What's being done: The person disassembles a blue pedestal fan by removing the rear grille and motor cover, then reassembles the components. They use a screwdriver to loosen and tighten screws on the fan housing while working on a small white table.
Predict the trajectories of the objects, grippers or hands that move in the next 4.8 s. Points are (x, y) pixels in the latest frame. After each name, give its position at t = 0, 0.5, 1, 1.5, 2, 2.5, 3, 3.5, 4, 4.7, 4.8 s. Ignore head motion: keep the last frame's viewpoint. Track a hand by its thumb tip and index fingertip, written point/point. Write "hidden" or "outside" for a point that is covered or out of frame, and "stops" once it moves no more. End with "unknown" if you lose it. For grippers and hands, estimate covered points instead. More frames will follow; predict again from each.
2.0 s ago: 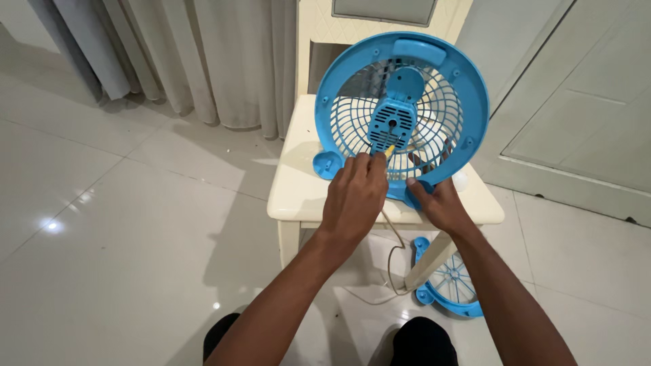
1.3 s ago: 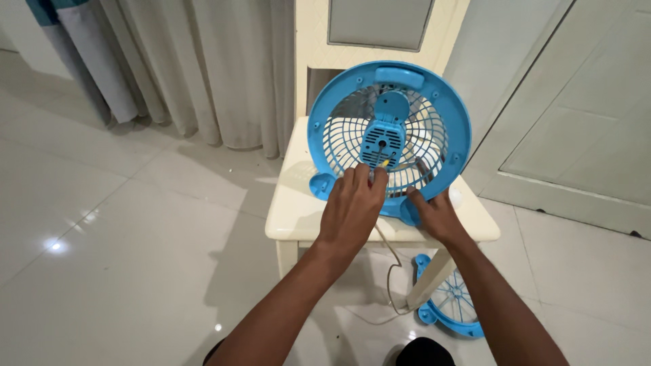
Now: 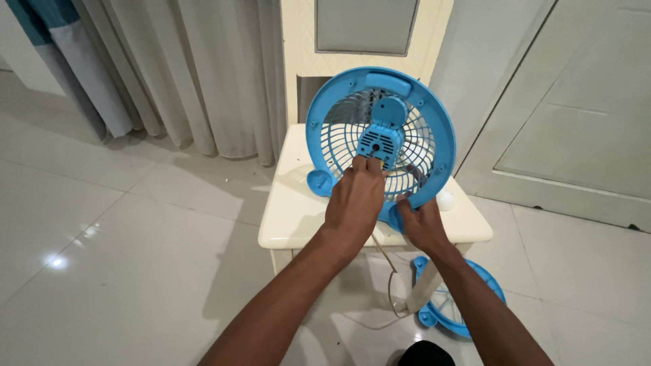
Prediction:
left hand: (382, 175)/(370, 170) (382, 179)/(369, 174) (361, 198)/(372, 169) (361, 195)/(369, 168) (365, 191)/(369, 170) (364, 188)/(367, 169) (368, 187)/(368, 172) (376, 176)/(365, 175) (369, 188)/(371, 171) (365, 186)/(370, 169) (375, 184)/(374, 169)

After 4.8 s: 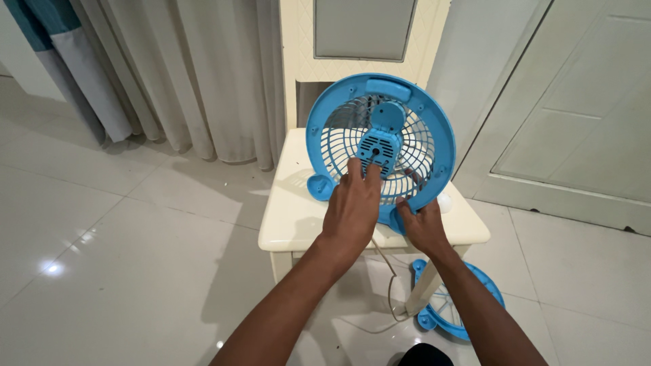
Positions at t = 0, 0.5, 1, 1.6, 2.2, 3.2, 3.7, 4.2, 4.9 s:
left hand: (374, 188)/(373, 172) (364, 194)/(372, 169) (362, 196)/(366, 175) (372, 188)/(366, 181) (361, 195)/(366, 180) (374, 184)/(363, 183) (374, 184)/(361, 187) (371, 185)/(358, 188) (364, 193)/(362, 186)

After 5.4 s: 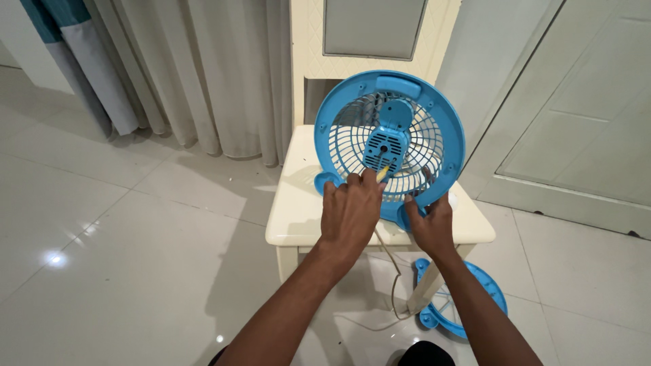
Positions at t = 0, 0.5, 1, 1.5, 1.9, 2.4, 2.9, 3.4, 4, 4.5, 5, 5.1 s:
yellow screwdriver with red cap: (381, 174) (370, 178) (343, 176) (355, 168) (363, 163) stops
left hand: (383, 186)/(368, 187) (370, 189)/(355, 195) (344, 185)/(330, 188) (356, 181)/(342, 181) (350, 182)/(355, 172) (357, 184)/(360, 170) (364, 179)/(351, 173) (365, 180)/(358, 168) (355, 183)/(361, 173) (349, 183)/(354, 172) (355, 183)/(352, 176) (361, 176)/(349, 177)
right hand: (408, 198)/(427, 170) (418, 201)/(476, 174) (382, 182)/(406, 126) (376, 185)/(394, 131) (376, 180)/(394, 130) (375, 181)/(396, 131) (379, 185)/(395, 132) stops

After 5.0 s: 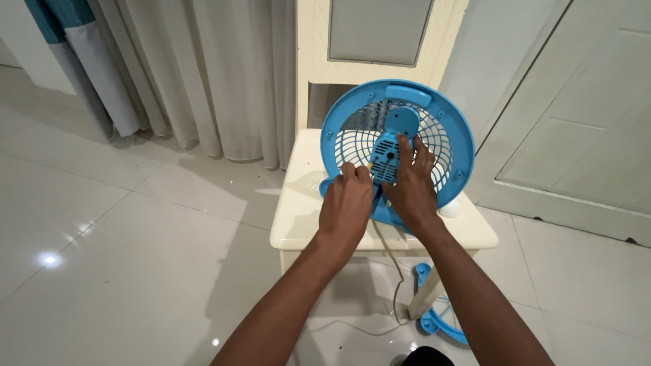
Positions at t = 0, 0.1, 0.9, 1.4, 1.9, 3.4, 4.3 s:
left hand: (359, 186)/(357, 179) (366, 180)/(354, 180) (367, 180)/(357, 177) (367, 182)/(362, 172) (358, 193)/(366, 173) (356, 192)/(362, 174) (370, 172)/(362, 163)
right hand: (384, 187)/(400, 136) (384, 186)/(400, 135) (385, 188)/(400, 136) (383, 186)/(401, 135) (386, 186)/(402, 136) (384, 186)/(401, 136) (380, 184)/(414, 139)

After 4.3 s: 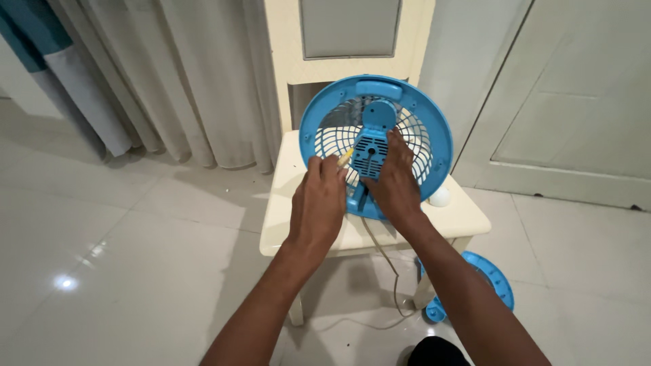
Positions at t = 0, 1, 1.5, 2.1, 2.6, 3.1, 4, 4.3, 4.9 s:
yellow screwdriver with red cap: (345, 159) (382, 136) (381, 136) (379, 136) (378, 137) hidden hidden hidden (379, 136)
left hand: (345, 172)/(337, 165) (368, 162)/(377, 145) (381, 157)/(384, 143) (364, 161)/(364, 148) (366, 159)/(363, 148) (372, 155)/(370, 141) (373, 158)/(368, 138) (364, 154)/(364, 138) (376, 147)/(363, 144)
right hand: (364, 182)/(391, 133) (371, 169)/(386, 133) (369, 169)/(383, 131) (377, 172)/(388, 133) (375, 172)/(388, 133) (368, 169)/(387, 132) (367, 174)/(390, 131) (372, 172)/(388, 132) (370, 179)/(387, 133)

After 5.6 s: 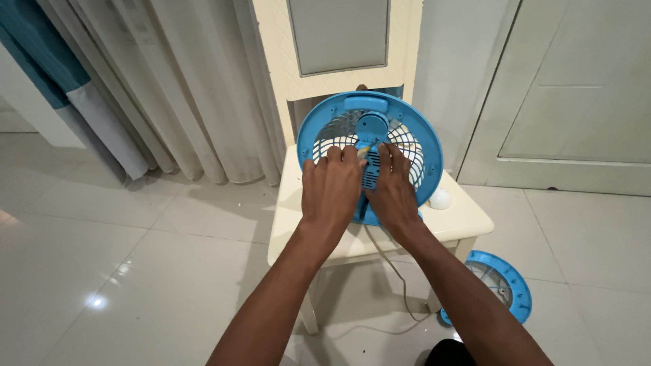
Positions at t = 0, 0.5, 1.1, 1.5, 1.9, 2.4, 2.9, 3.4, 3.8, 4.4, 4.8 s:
blue vented motor cover: (371, 155) (371, 155) (371, 155) (371, 155) (335, 162) (340, 164) (341, 166) (331, 179) (329, 192) stops
yellow screwdriver with red cap: (362, 153) (311, 215) (318, 222) (313, 221) (289, 218) (289, 218) (289, 218) (289, 218) hidden hidden hidden
left hand: (365, 161)/(349, 161) (307, 221)/(301, 215) (314, 228)/(309, 217) (320, 226)/(305, 206) (354, 184)/(344, 165) (356, 175)/(352, 162) (353, 180)/(348, 166) (339, 194)/(337, 179) (331, 210)/(331, 196) (331, 212)/(328, 193) (332, 212)/(323, 189)
right hand: (367, 187)/(381, 144) (363, 194)/(382, 144) (365, 193)/(383, 145) (364, 195)/(384, 145) (366, 194)/(385, 143) (370, 183)/(387, 158) (374, 187)/(386, 160) (369, 201)/(370, 176) (362, 215)/(359, 198) (360, 214)/(359, 197) (360, 215)/(362, 189)

